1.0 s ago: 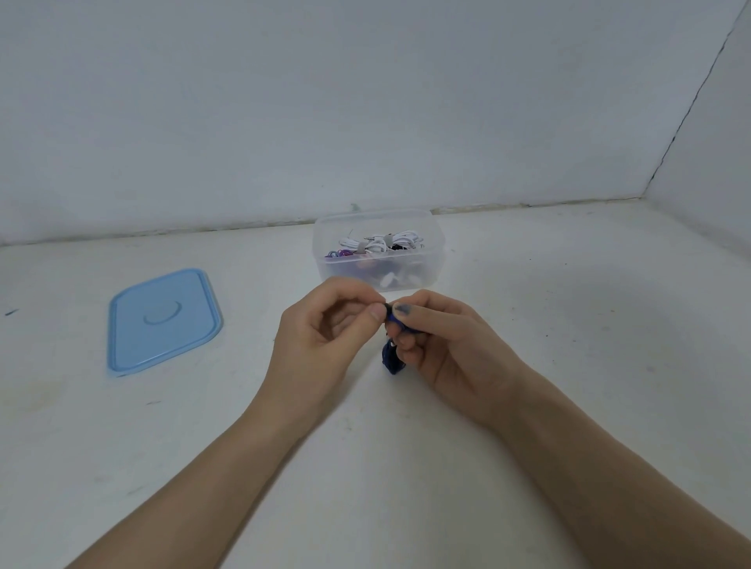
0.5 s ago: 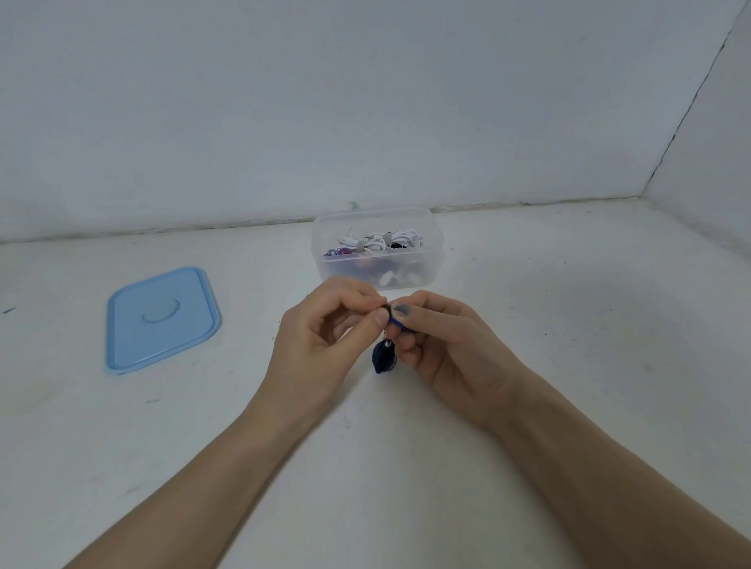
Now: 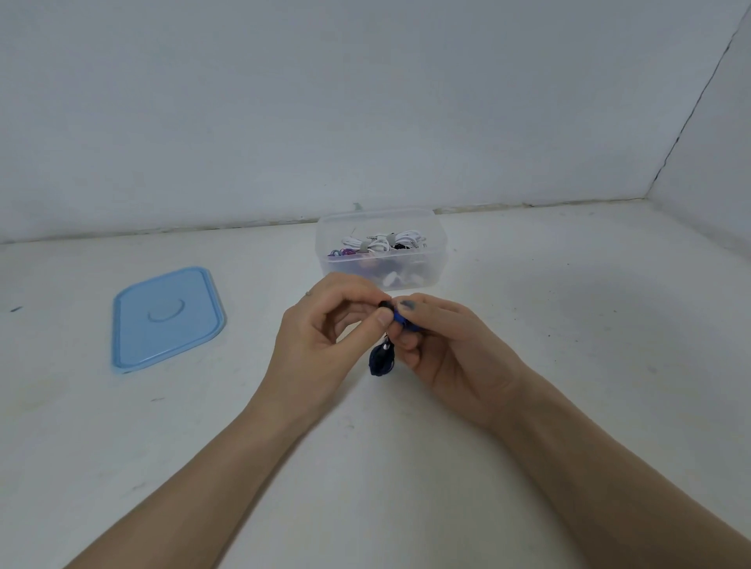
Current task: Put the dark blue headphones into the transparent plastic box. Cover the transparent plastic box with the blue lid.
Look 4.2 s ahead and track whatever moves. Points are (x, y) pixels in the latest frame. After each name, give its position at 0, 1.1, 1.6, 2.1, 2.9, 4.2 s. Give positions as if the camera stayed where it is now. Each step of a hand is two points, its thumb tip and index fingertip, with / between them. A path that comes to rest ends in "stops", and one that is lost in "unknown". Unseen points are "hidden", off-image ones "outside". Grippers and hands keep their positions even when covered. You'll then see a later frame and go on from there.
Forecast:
dark blue headphones: (386, 340) (382, 341) (392, 352) (364, 243) (350, 232) (351, 229)
blue plastic lid: (167, 317) (167, 317) (167, 317) (167, 317) (167, 317) (203, 251)
left hand: (381, 314)/(383, 303) (351, 325)/(355, 321) (397, 373)/(402, 335) (361, 265)/(375, 231) (340, 239)/(339, 256) (184, 239)/(177, 230)
right hand: (394, 310)/(385, 316) (399, 313)/(376, 302) (418, 333)/(398, 325) (389, 228)/(389, 237) (377, 229)/(361, 247) (253, 232)/(245, 234)

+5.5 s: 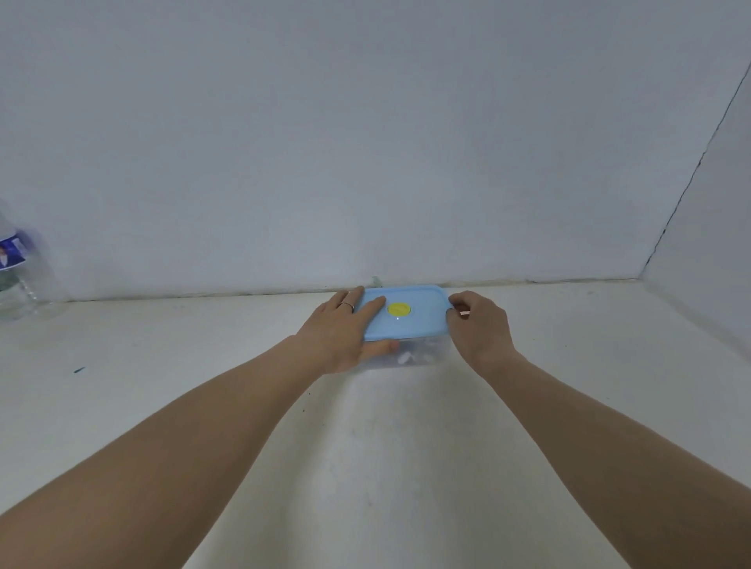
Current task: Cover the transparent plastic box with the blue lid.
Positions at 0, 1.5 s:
blue plastic lid: (400, 312) (383, 281)
transparent plastic box: (402, 344) (386, 301)
left hand: (393, 342)/(380, 294) (379, 302)/(370, 271)
right hand: (457, 311)/(450, 300) (432, 276)/(429, 290)

